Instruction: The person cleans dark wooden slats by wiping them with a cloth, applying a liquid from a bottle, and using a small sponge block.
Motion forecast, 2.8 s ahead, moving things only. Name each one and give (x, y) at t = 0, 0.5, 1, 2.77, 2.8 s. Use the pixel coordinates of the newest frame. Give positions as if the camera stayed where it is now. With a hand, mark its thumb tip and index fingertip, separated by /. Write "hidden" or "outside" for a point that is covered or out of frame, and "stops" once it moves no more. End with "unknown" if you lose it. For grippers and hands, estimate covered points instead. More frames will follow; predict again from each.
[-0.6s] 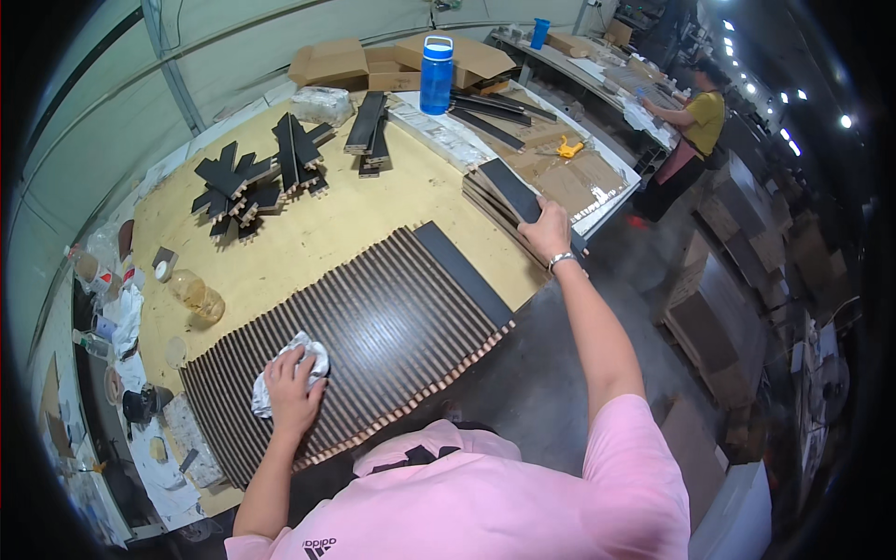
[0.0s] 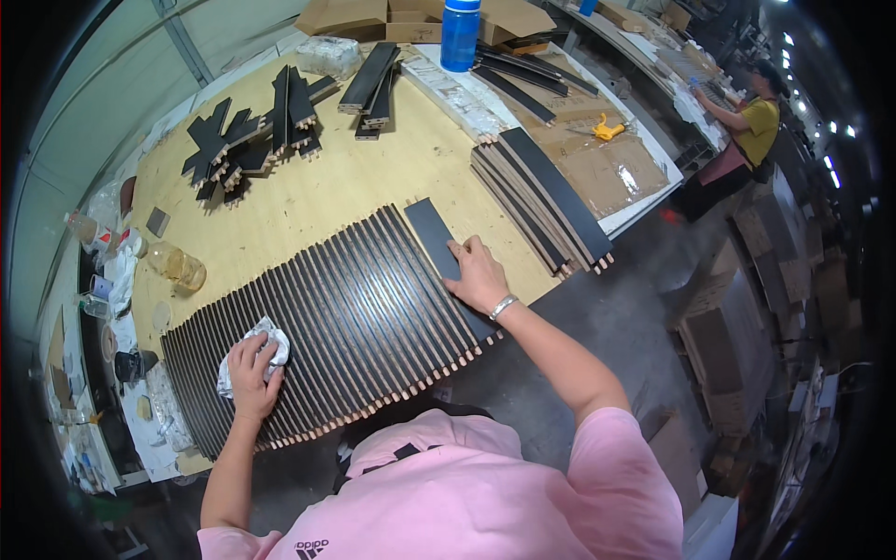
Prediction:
white cloth: (255, 356) (255, 361) (334, 290) (335, 330) (330, 334)
dark wooden slat: (451, 266) (475, 261) (411, 279) (462, 283) (459, 285)
left hand: (278, 373)/(272, 348) (278, 377)/(271, 350) (311, 324)/(321, 279) (336, 354)/(343, 326) (337, 356)/(340, 327)
right hand: (448, 282)/(452, 243) (485, 260)/(469, 238) (431, 264)/(398, 262) (478, 250)/(436, 253) (478, 251)/(436, 257)

